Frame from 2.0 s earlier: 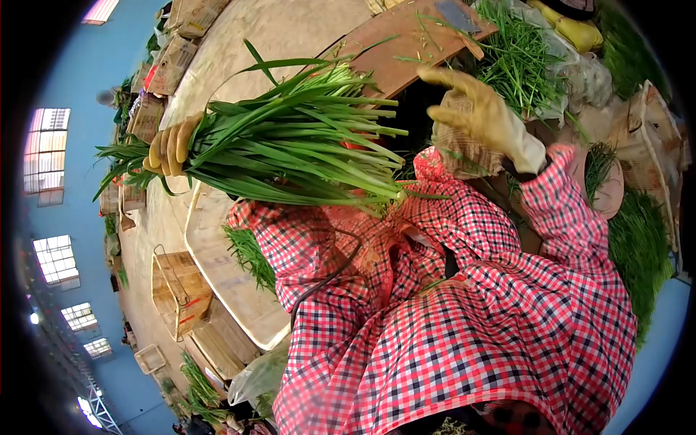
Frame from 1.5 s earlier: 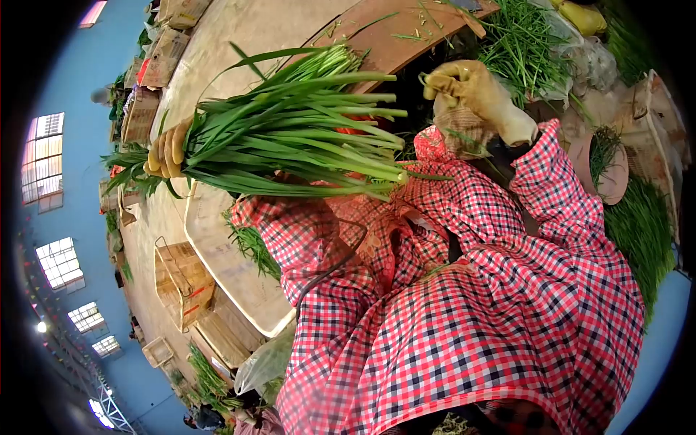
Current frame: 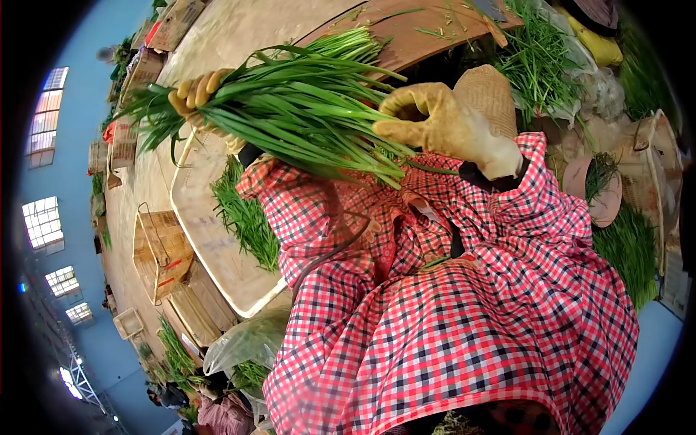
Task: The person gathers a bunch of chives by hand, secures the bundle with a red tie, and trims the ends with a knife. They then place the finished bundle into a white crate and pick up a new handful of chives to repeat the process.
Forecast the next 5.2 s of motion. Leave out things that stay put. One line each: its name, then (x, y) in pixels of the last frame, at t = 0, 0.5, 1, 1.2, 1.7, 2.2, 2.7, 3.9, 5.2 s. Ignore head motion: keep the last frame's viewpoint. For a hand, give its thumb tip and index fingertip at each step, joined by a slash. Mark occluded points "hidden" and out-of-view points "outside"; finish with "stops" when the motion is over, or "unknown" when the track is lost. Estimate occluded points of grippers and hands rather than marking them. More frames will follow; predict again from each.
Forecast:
bunch of green chives: (283, 111) (283, 96) (285, 92) (287, 96) (301, 94) (301, 98) (313, 100) (315, 87) (323, 74)
left hand: (166, 102)/(177, 107) (177, 85)/(192, 94) (186, 89)/(201, 91) (188, 85)/(202, 87) (198, 79)/(210, 82) (197, 80)/(209, 94) (218, 76)/(229, 81) (233, 77)/(243, 72) (254, 83)/(246, 75)
right hand: (379, 132)/(379, 124) (404, 121)/(372, 109) (358, 106)/(356, 96) (366, 103)/(368, 97) (467, 66)/(463, 63) (403, 140)/(385, 93) (408, 136)/(394, 101) (476, 64)/(472, 55) (408, 63)/(418, 51)

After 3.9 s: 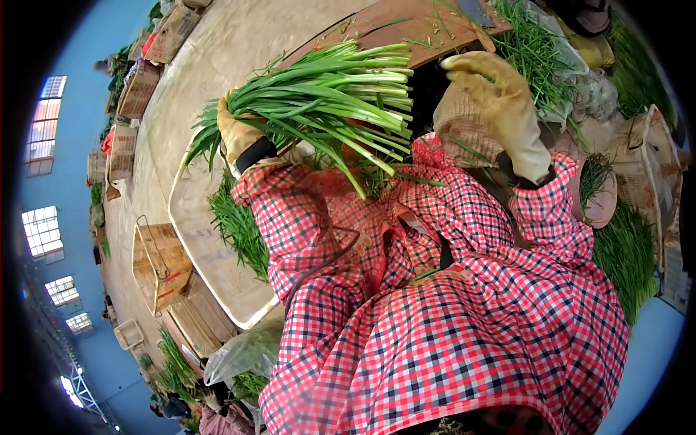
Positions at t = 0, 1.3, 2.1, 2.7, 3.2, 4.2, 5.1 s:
bunch of green chives: (304, 103) (312, 91) (303, 92) (307, 96) (316, 90) (289, 48) (274, 106)
left hand: (225, 95)/(234, 91) (245, 102)/(237, 93) (234, 103)/(231, 94) (240, 102)/(232, 95) (236, 94)/(248, 86) (255, 67)/(247, 59) (163, 107)/(175, 113)
right hand: (458, 78)/(454, 69) (390, 81)/(400, 68) (387, 97)/(379, 71) (388, 88)/(387, 79) (477, 69)/(475, 69) (447, 127)/(444, 122) (419, 88)/(410, 90)

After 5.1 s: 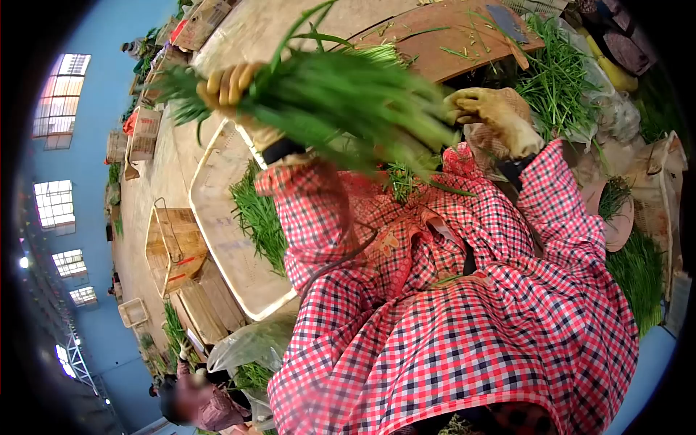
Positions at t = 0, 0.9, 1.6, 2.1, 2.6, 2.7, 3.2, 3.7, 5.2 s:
bunch of green chives: (315, 100) (367, 255) (393, 283) (391, 273) (390, 272) (389, 274) (391, 284) (391, 282) hidden
left hand: (201, 88)/(214, 95) (313, 366)/(317, 354) (325, 382)/(334, 380) (312, 377)/(339, 384) (321, 369)/(330, 372) (325, 366)/(328, 364) (322, 369)/(324, 369) (310, 373)/(310, 371) unknown
right hand: (455, 97)/(446, 98) (417, 152)/(398, 127) (431, 198)/(421, 198) (430, 167)/(418, 164) (485, 104)/(475, 98) (463, 117)/(447, 110) (444, 173)/(439, 178) (439, 149)/(424, 143) (458, 164)/(449, 158)

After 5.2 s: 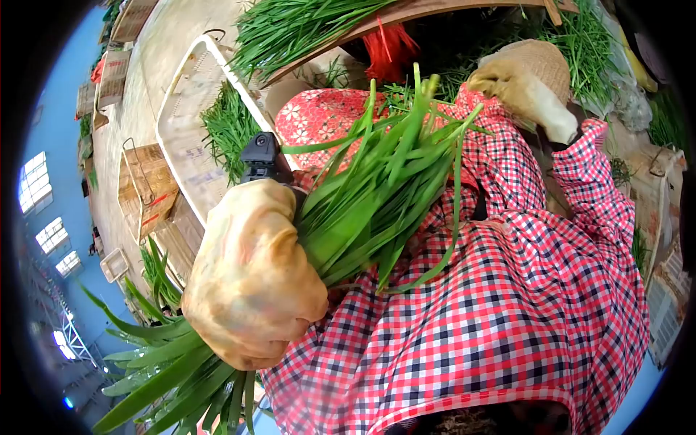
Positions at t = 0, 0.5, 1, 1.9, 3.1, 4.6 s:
bunch of green chives: hidden hidden (348, 213) (317, 212) (297, 217) (328, 226)
right hand: (477, 93)/(465, 85) (435, 122)/(415, 115) (415, 161)/(398, 137) (384, 158)/(367, 96) (385, 151)/(381, 118) (454, 59)/(419, 87)

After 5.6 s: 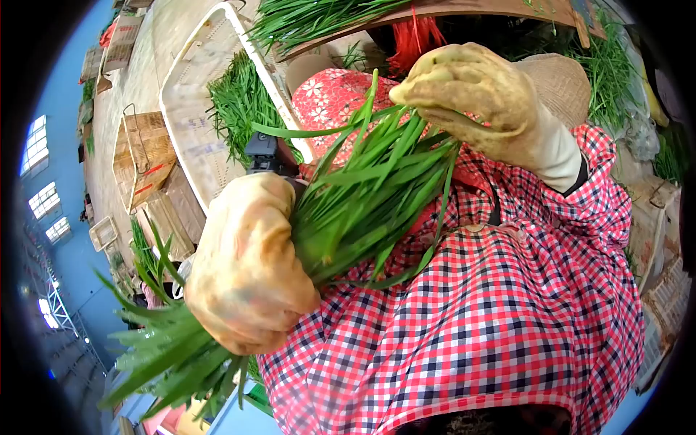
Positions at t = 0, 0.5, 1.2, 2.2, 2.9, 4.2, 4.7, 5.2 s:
bunch of green chives: (337, 217) (356, 227) (356, 236) (367, 242) (368, 249) (362, 230) (377, 199) (384, 198)
left hand: (257, 324)/(269, 324) (272, 347)/(270, 338) (285, 329)/(287, 322) (293, 336)/(298, 331) (299, 338)/(306, 336) (297, 341)/(311, 342) (289, 333)/(308, 337) (295, 325)/(313, 325)
right hand: (425, 116)/(403, 96) (462, 131)/(421, 115) (429, 168)/(407, 150) (444, 165)/(427, 154) (426, 185)/(394, 163) (408, 118)/(406, 118) (438, 75)/(431, 76) (440, 90)/(440, 98)

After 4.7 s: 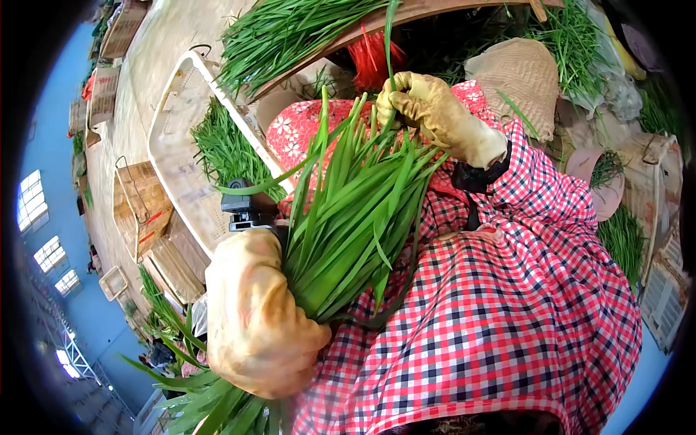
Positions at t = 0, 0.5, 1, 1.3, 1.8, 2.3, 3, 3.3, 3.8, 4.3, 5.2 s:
bunch of green chives: (337, 234) (342, 232) (330, 232) (317, 220) (255, 174) (249, 123) outside outside outside outside outside
left hand: (277, 357)/(295, 359) (279, 351)/(296, 350) (274, 356)/(288, 356) (238, 335)/(250, 341) (168, 194)/(167, 192) (150, 134)/(146, 129) (207, 1)/outside (361, 32)/(365, 18) outside outside (418, 3)/outside
right hand: (384, 97)/(380, 98) (381, 117)/(388, 122) (448, 59)/(441, 47) (322, 102)/(293, 96) (353, 214)/(323, 165) (328, 173)/(312, 145) (461, 84)/(441, 48) unknown

